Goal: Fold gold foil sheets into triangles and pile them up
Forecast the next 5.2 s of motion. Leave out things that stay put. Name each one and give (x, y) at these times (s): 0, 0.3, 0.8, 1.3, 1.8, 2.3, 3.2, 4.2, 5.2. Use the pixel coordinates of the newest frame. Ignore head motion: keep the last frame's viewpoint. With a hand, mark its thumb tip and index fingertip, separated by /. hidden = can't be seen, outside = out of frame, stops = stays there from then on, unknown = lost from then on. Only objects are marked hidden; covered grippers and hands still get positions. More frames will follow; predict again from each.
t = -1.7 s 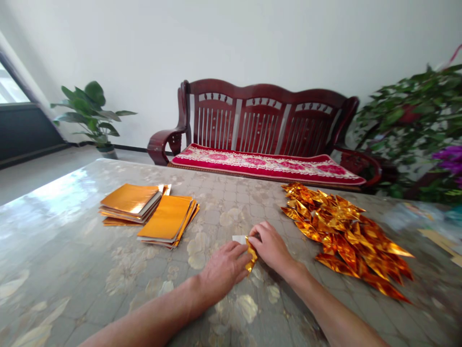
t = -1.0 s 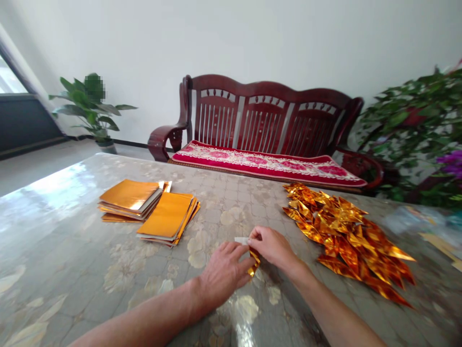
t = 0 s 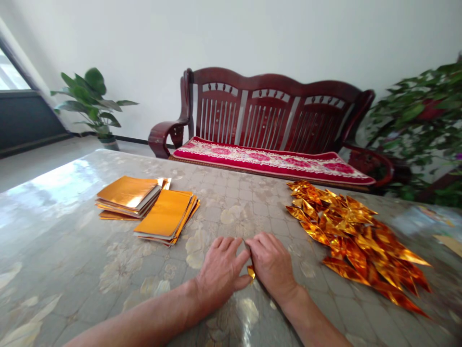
left hand: (249, 275)/(249, 253) (248, 275)/(250, 251) (248, 275)/(250, 253) (249, 275)/(247, 252) (249, 272)/(245, 240) (249, 273)/(245, 242) (251, 274)/(244, 242) (248, 272)/(245, 237) (248, 273)/(246, 241)
right hand: (252, 244)/(247, 246) (251, 244)/(246, 247) (249, 247)/(246, 249) (250, 246)/(246, 250) (255, 245)/(244, 238) (255, 246)/(246, 242) (253, 251)/(245, 250) (253, 254)/(249, 263) (264, 251)/(253, 252)

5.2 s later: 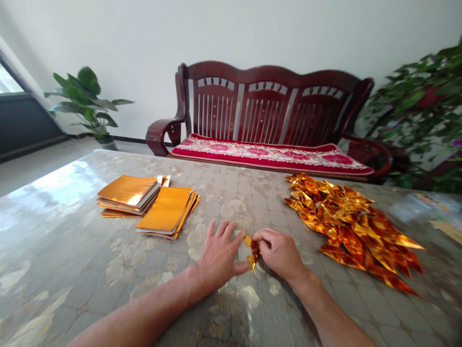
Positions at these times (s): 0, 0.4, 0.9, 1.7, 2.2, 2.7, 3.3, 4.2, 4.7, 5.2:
folded gold foil sheet: (253, 253) (254, 252) (253, 254) (247, 243) (248, 244) (248, 246) (241, 246) (239, 244) (239, 247) (240, 248)
left hand: (249, 263)/(246, 233) (248, 263)/(246, 233) (250, 262)/(248, 235) (248, 261)/(249, 256) (252, 267)/(249, 256) (246, 261)/(244, 252) (229, 242)/(227, 244) (230, 239)/(232, 229) (231, 240)/(229, 238) (227, 239)/(225, 246)
right hand: (264, 241)/(253, 243) (266, 244)/(256, 247) (250, 241)/(253, 241) (253, 239)/(248, 242) (255, 240)/(250, 244) (256, 242)/(250, 245) (256, 246)/(251, 251) (247, 243)/(246, 231) (245, 245)/(248, 238) (249, 243)/(249, 246)

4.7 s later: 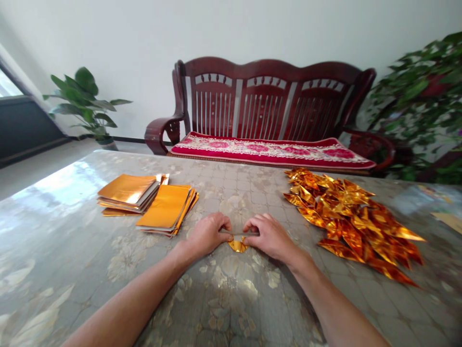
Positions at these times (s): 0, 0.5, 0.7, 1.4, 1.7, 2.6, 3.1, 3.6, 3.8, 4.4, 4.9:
folded gold foil sheet: (238, 242) (239, 243) (239, 244) (239, 244) (241, 246) (240, 231) (231, 241) (218, 255) (220, 257) (240, 237) (241, 243)
left hand: (230, 236)/(228, 233) (226, 234)/(224, 242) (226, 241)/(225, 245) (236, 240)/(230, 233) (236, 246)/(228, 239) (228, 226)/(226, 227) (230, 220)/(225, 211) (240, 240)/(246, 221) (245, 248)/(254, 225) (242, 240)/(239, 240) (241, 235)/(238, 251)
right hand: (244, 240)/(246, 233) (247, 238)/(248, 241) (248, 238)/(248, 242) (246, 241)/(252, 241) (249, 243)/(253, 241) (256, 229)/(255, 235) (238, 260)/(240, 260) (240, 242)/(237, 232) (240, 241)/(238, 243) (253, 226)/(251, 233) (247, 230)/(246, 233)

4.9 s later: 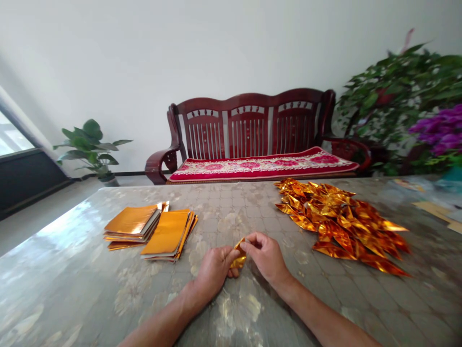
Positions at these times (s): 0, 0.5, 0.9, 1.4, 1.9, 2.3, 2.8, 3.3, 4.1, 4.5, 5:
folded gold foil sheet: (239, 256) (239, 256) (241, 248) (243, 250) (240, 254) (240, 254) (241, 256) (240, 260) (245, 245) (246, 232) (230, 235)
left hand: (239, 249)/(239, 266) (238, 245)/(238, 256) (239, 251)/(239, 248) (239, 248)/(240, 257) (240, 241)/(238, 251) (240, 242)/(238, 253) (242, 245)/(240, 254) (242, 247)/(240, 257) (227, 250)/(242, 246) (230, 243)/(231, 250) (236, 237)/(239, 249)
right hand: (242, 242)/(242, 246) (242, 240)/(243, 245) (244, 235)/(246, 242) (244, 237)/(247, 244) (243, 240)/(243, 241) (245, 240)/(243, 249) (242, 238)/(241, 243) (242, 243)/(242, 247) (253, 229)/(254, 236) (257, 225)/(259, 228) (240, 251)/(236, 257)

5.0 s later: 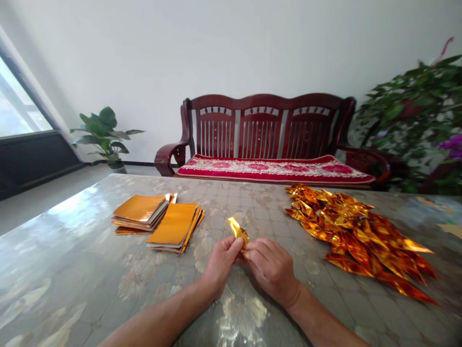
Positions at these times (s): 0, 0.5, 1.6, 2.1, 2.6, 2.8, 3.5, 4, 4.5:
folded gold foil sheet: (240, 234) (235, 244) (248, 251) stops
left hand: (247, 237)/(247, 250) (239, 242)/(245, 237) (244, 250)/(253, 243) (245, 252)/(251, 251) (245, 251)/(249, 258) (244, 252)/(249, 256) (243, 250)/(244, 260) (247, 251)/(247, 255) (246, 247)/(243, 261)
right hand: (250, 252)/(245, 258) (249, 252)/(256, 241) (256, 252)/(255, 259) (253, 252)/(251, 257) (253, 250)/(254, 255) (253, 250)/(254, 255) (250, 248)/(248, 251) (251, 246)/(249, 251) (252, 242)/(249, 249)

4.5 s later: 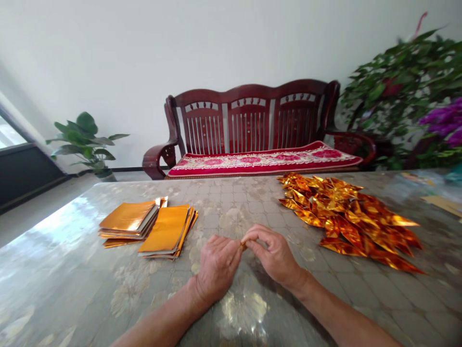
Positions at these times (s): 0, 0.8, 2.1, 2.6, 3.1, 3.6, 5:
folded gold foil sheet: (243, 247) (235, 247) (248, 240) (251, 251) (253, 255) (253, 254) (247, 251)
left hand: (240, 244)/(238, 259) (233, 227)/(230, 221) (237, 234)/(237, 245) (243, 234)/(240, 241) (244, 241)/(240, 244) (245, 243)/(242, 246) (245, 250)/(240, 253)
right hand: (246, 239)/(243, 246) (241, 246)/(227, 240) (250, 234)/(246, 228) (247, 238)/(248, 247) (247, 240)/(247, 250) (248, 242)/(248, 250) (247, 245)/(250, 253)

